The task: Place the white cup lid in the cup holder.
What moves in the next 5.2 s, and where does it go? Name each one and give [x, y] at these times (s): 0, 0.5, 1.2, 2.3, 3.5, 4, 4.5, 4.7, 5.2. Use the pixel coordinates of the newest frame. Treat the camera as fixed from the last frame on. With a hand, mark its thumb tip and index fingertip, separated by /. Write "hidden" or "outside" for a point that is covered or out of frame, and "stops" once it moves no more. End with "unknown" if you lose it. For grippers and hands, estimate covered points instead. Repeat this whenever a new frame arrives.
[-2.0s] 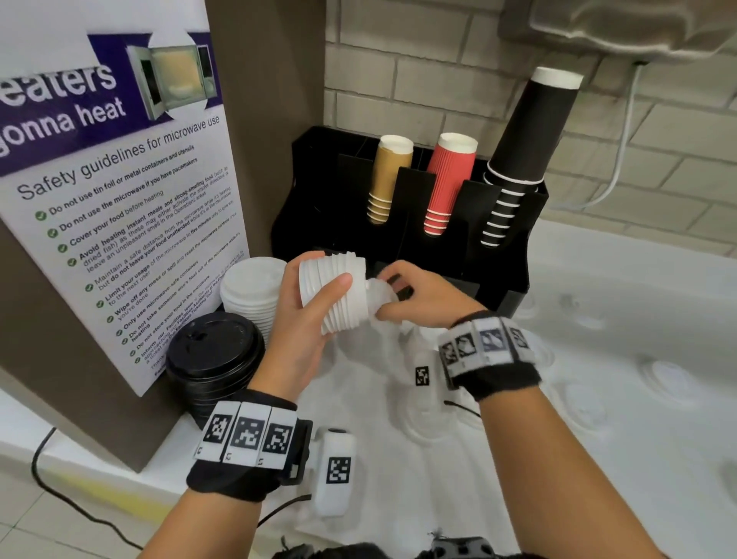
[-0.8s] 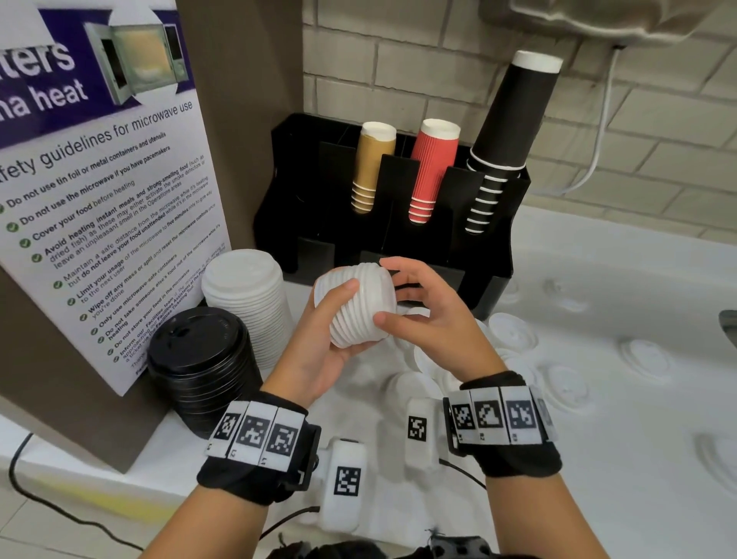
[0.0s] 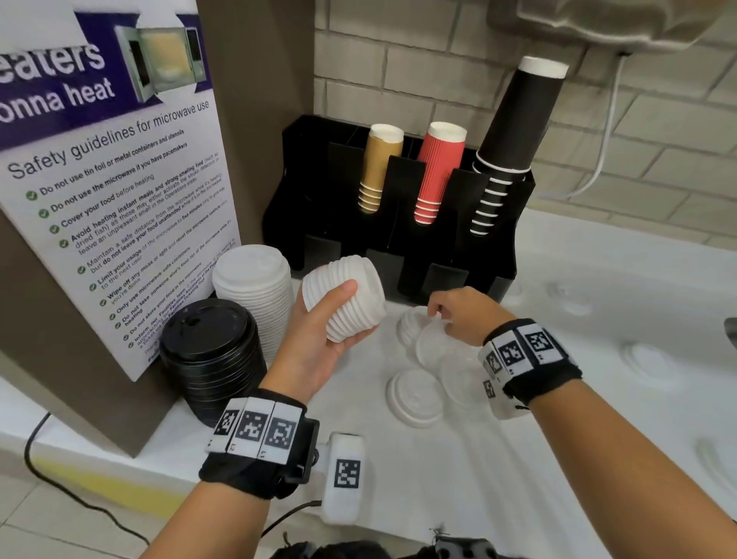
stack of small white lids: [344, 297] [372, 304] [373, 338] [369, 349] [366, 350] [367, 348] [369, 341] [364, 340] [371, 341]
white cup lid: [435, 342] [407, 300] [388, 328] hidden hidden hidden hidden hidden hidden
white cup lid: [416, 396] [416, 396] [416, 396] [408, 395] [367, 343] [366, 341] hidden hidden hidden
white cup lid: [463, 375] hidden hidden hidden hidden [402, 391] [418, 336] [405, 334] [424, 327]
left hand: [355, 285]/[345, 265] [388, 297]/[369, 274] [352, 305]/[375, 316] [380, 377]/[360, 314] [375, 382]/[346, 302] [377, 378]/[357, 316] [381, 376]/[368, 316] [377, 375]/[364, 310] [387, 375]/[377, 303]
right hand: [451, 322]/[431, 314] [404, 287]/[412, 273] [375, 327]/[382, 294] [412, 422]/[397, 364] [353, 363]/[349, 328] [406, 421]/[393, 361] [411, 358]/[415, 312] [395, 352]/[403, 307] [434, 312]/[418, 311]

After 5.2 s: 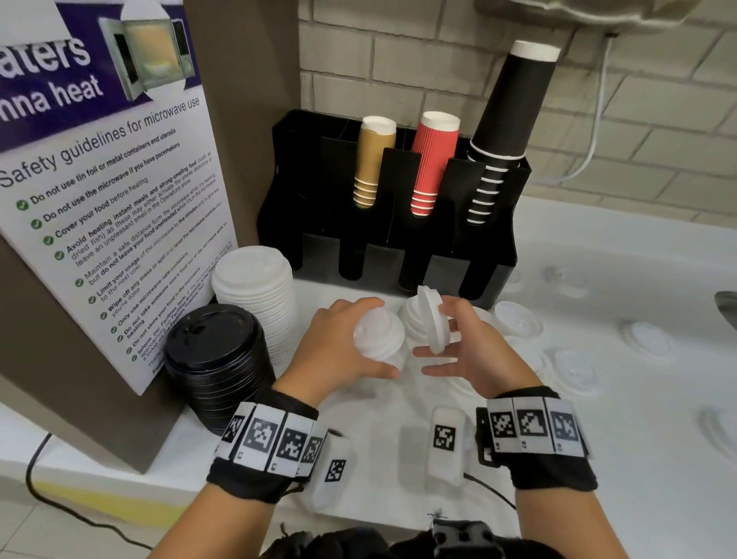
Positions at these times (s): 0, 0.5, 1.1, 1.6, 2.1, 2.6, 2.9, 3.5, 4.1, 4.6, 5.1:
white cup lid: [432, 319] [414, 318] [406, 319] [409, 320] [404, 328] [382, 338] [380, 340] [377, 339] [374, 338] hidden hidden
white cup lid: [433, 311] [433, 311] [433, 311] [433, 311] [433, 311] [433, 311] [433, 311] [420, 311] [420, 291] [383, 333] [379, 337]
left hand: [398, 371]/[382, 298] [398, 368]/[386, 306] [393, 377]/[383, 312] [386, 385]/[375, 324] [393, 378]/[371, 319] [396, 374]/[358, 301] [389, 376]/[363, 313] [389, 378]/[372, 309] [387, 375]/[371, 315] [390, 374]/[348, 285] [385, 377]/[371, 317]
right hand: [441, 304]/[424, 304] [424, 302]/[416, 290] [411, 303]/[406, 286] [412, 306]/[402, 294] [404, 320]/[399, 305] [373, 347]/[365, 315] [372, 361]/[367, 323] [413, 323]/[426, 288] [414, 301]/[417, 280] [376, 366]/[367, 330] [412, 314]/[417, 286]

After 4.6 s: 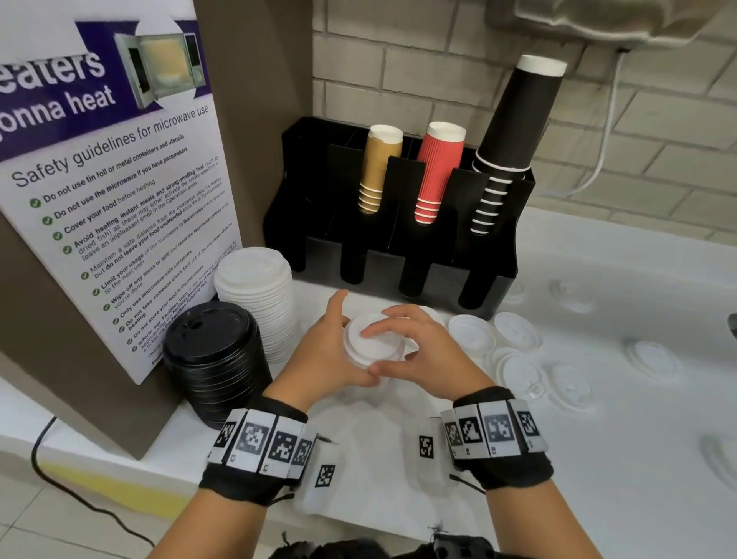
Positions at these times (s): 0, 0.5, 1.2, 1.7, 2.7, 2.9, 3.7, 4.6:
stack of small white lids: [373, 347] [372, 350] [371, 348] [372, 347] [372, 346] [371, 347] [372, 346] [399, 342]
white cup lid: hidden [418, 321] [403, 323] [373, 337] [373, 337] [371, 339] hidden hidden
white cup lid: hidden hidden hidden hidden [414, 301] [407, 315] [374, 336] [401, 328]
left hand: [382, 378]/[346, 288] [377, 382]/[367, 321] [382, 384]/[364, 309] [382, 382]/[348, 281] [384, 368]/[372, 314] [384, 372]/[373, 317] [385, 372]/[357, 289] [414, 367]/[393, 299]
right hand: [368, 370]/[361, 333] [409, 320]/[417, 293] [400, 334]/[400, 293] [364, 359]/[366, 304] [409, 301]/[406, 274] [407, 307]/[401, 286] [359, 351]/[367, 315] [451, 391]/[447, 343]

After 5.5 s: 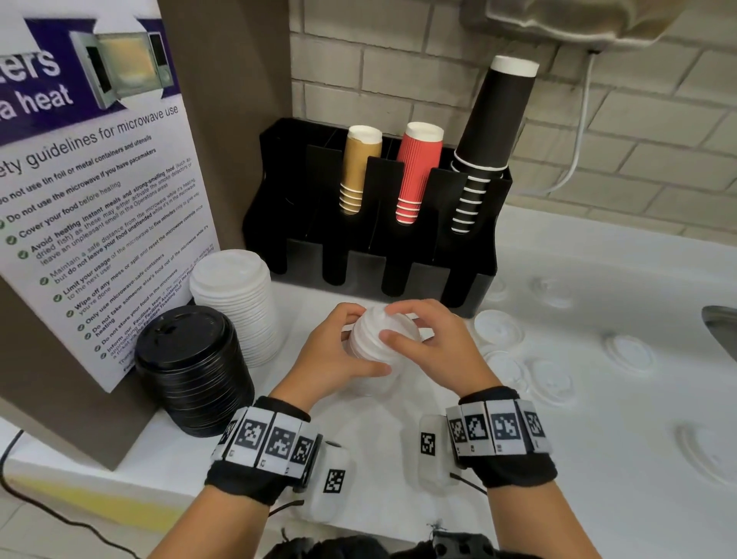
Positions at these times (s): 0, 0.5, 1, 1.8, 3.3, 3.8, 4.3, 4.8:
stack of small white lids: [379, 346] [378, 346] [379, 347] [382, 346] [415, 345] [429, 346] [428, 340] [428, 338]
white cup lid: [446, 329] [446, 329] [435, 328] [393, 326] [417, 330] [432, 332] hidden hidden
white cup lid: [504, 371] [504, 371] hidden hidden [491, 367] [506, 341] [436, 325] [436, 324]
left hand: [390, 369]/[372, 316] [386, 368]/[368, 317] [387, 366]/[371, 311] [391, 365]/[375, 311] [424, 363]/[413, 308] [438, 365]/[425, 309] [442, 363]/[425, 310] [446, 358]/[427, 294]
right hand: [383, 334]/[385, 310] [369, 353]/[370, 320] [428, 315]/[432, 308] [419, 298]/[410, 287] [485, 395]/[495, 349] [485, 354]/[500, 326] [426, 345]/[423, 303] [424, 343]/[419, 312]

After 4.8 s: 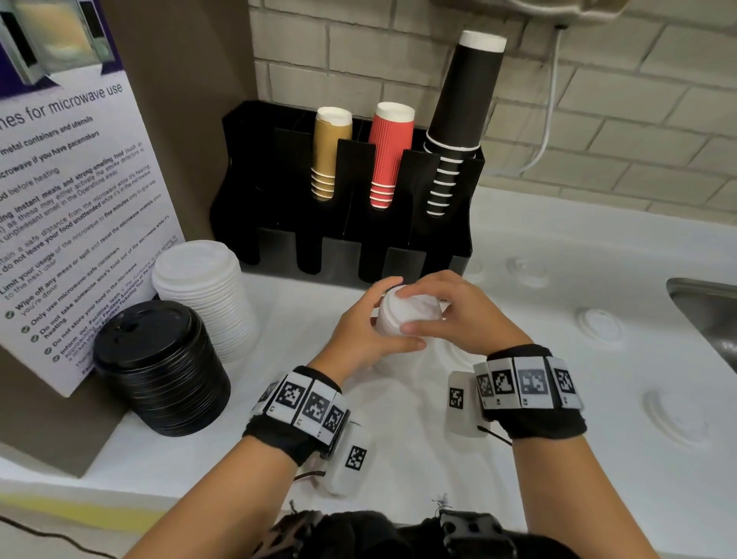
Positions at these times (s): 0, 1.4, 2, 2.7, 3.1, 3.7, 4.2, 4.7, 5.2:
stack of small white lids: [405, 322] [411, 326] [410, 322] [413, 326] [412, 324] [424, 322] stops
white cup lid: hidden [450, 296] [417, 305] [417, 309] hidden hidden hidden hidden hidden
white cup lid: hidden hidden hidden [464, 308] [448, 278] [430, 304] stops
white cup lid: [676, 416] [676, 416] [676, 416] [676, 416] [676, 416] [676, 416] [676, 416] [644, 373] [613, 331]
left hand: [424, 341]/[402, 278] [425, 333]/[400, 284] [430, 337]/[397, 272] [428, 340]/[406, 288] [427, 341]/[408, 289] [439, 336]/[417, 279] [439, 332]/[424, 285] [439, 324]/[426, 283] [442, 330]/[421, 279]
right hand: [401, 327]/[395, 296] [448, 273]/[444, 279] [401, 316]/[408, 282] [460, 332]/[462, 287] [441, 295]/[474, 276] [420, 330]/[427, 298] [544, 294]/[557, 277] [653, 407]/[650, 403] [597, 335]/[609, 326]

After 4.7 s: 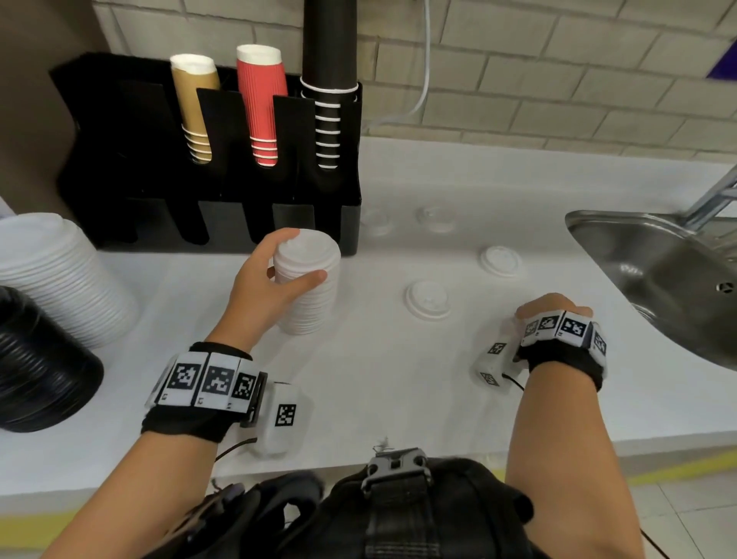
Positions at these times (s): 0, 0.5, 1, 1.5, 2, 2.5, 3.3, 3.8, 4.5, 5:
white cup lid: [428, 299] [428, 299] hidden hidden hidden [418, 296] [305, 242] stops
white cup lid: [522, 293] [494, 259] [301, 242] [293, 240] [296, 245] [297, 244] hidden hidden hidden hidden
right hand: [537, 325]/[537, 323] [482, 266]/[496, 256] [313, 241]/[320, 216] [295, 262]/[291, 233] [339, 226]/[341, 214] [422, 315]/[414, 283] [297, 252]/[294, 225] [294, 267]/[294, 229] [296, 267]/[295, 233] [473, 251]/[494, 240]

